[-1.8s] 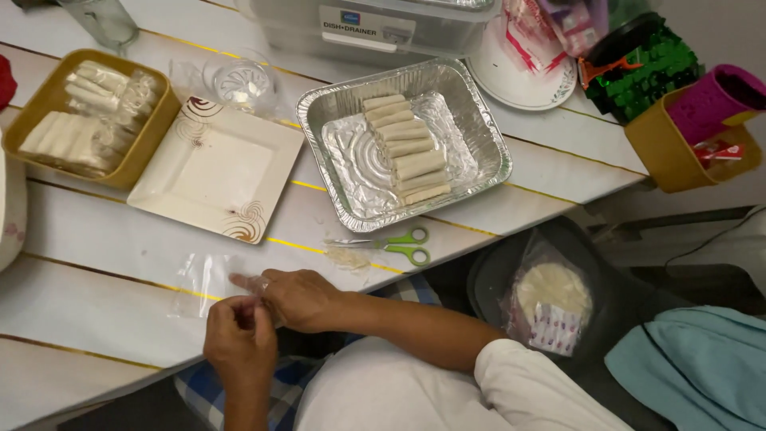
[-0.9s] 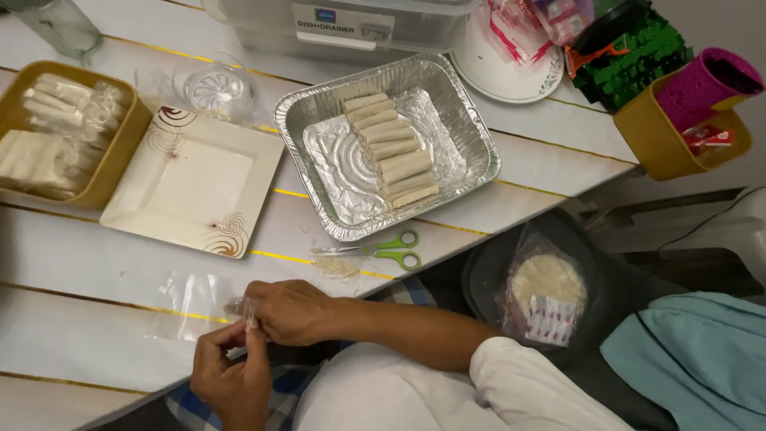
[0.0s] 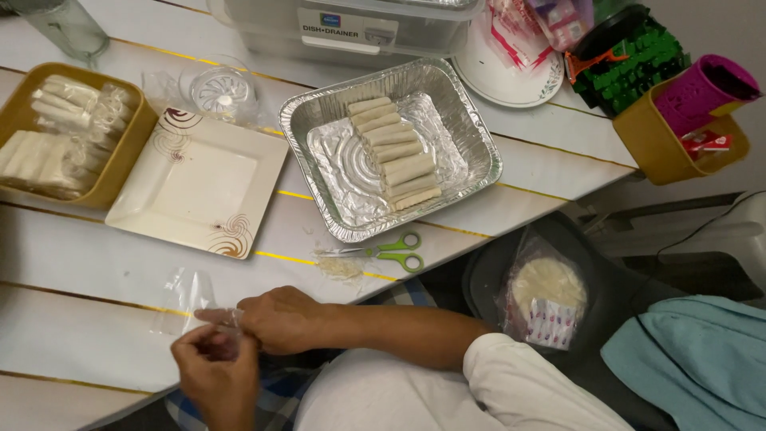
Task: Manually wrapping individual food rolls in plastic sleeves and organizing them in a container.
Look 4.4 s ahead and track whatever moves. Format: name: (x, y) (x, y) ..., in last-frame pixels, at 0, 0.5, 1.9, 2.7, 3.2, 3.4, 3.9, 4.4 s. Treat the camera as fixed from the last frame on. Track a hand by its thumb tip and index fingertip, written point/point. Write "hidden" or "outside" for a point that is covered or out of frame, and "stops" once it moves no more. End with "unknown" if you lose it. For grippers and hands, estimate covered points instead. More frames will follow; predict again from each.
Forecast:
clear plastic sleeve: (195, 305) (205, 309) (213, 320) (224, 326) (230, 322) (227, 324) (254, 312) (240, 327)
left hand: (245, 329)/(211, 329) (207, 333)/(186, 341) (217, 350)/(213, 343) (222, 328)/(213, 332) (221, 335)/(218, 340) (222, 336)/(214, 335) (259, 336)/(250, 335) (216, 329)/(209, 335)
right hand: (251, 336)/(202, 316) (229, 336)/(238, 333) (237, 324)/(242, 322) (233, 332)/(219, 321) (236, 336)/(247, 336) (238, 346)/(247, 336) (243, 300)/(247, 287) (236, 328)/(245, 316)

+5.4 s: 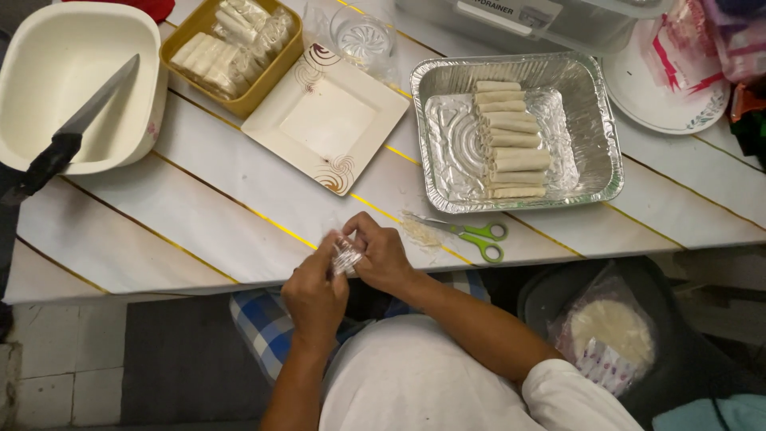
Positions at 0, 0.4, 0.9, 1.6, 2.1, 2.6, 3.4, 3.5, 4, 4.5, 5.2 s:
clear plastic sleeve: (343, 251) (340, 251) (337, 250) (335, 255) (333, 246) (325, 242) (330, 232) stops
pale spring roll: (513, 125) (513, 125) (513, 125) (513, 125) (513, 125) (513, 125) (513, 125) (513, 125) (509, 112) (512, 107) (514, 106)
left hand: (332, 254)/(330, 240) (334, 265)/(325, 256) (327, 268)/(326, 256) (333, 256)/(325, 258) (339, 256)/(328, 249) (315, 245)/(316, 243) (332, 235)/(323, 231) (334, 235)/(324, 231) (330, 229)/(325, 228) (329, 228)/(327, 229) (329, 248)/(315, 236)
right hand: (340, 241)/(348, 235) (338, 243)/(342, 231) (344, 234)/(347, 225) (338, 244)/(342, 235) (333, 237)/(340, 229) (381, 265)/(374, 222) (530, 127)/(528, 104) (526, 129)/(524, 106) (521, 121)/(517, 111) (524, 106)/(519, 98) (525, 114)/(528, 101)

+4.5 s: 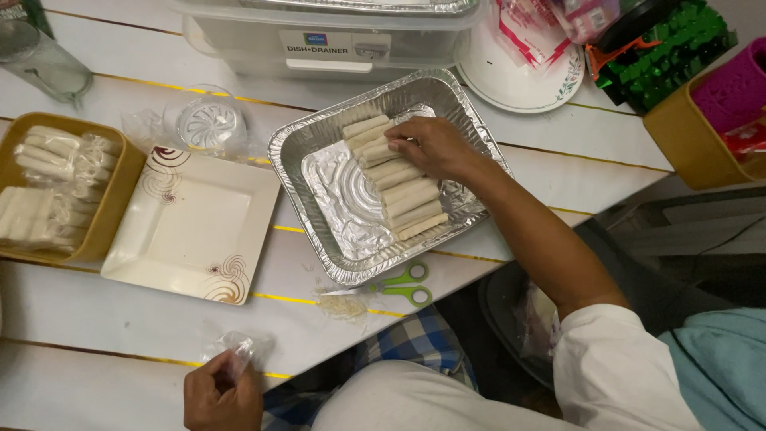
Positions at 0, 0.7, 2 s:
clear plastic sleeve: (239, 351) (242, 344) (245, 375)
pale spring roll: (382, 148) (386, 146) (296, 357)
left hand: (235, 351)/(231, 356) (246, 366)/(225, 363) (252, 391)/(251, 395)
right hand: (391, 145)/(386, 135) (395, 154)/(392, 140) (283, 376)/(277, 359)

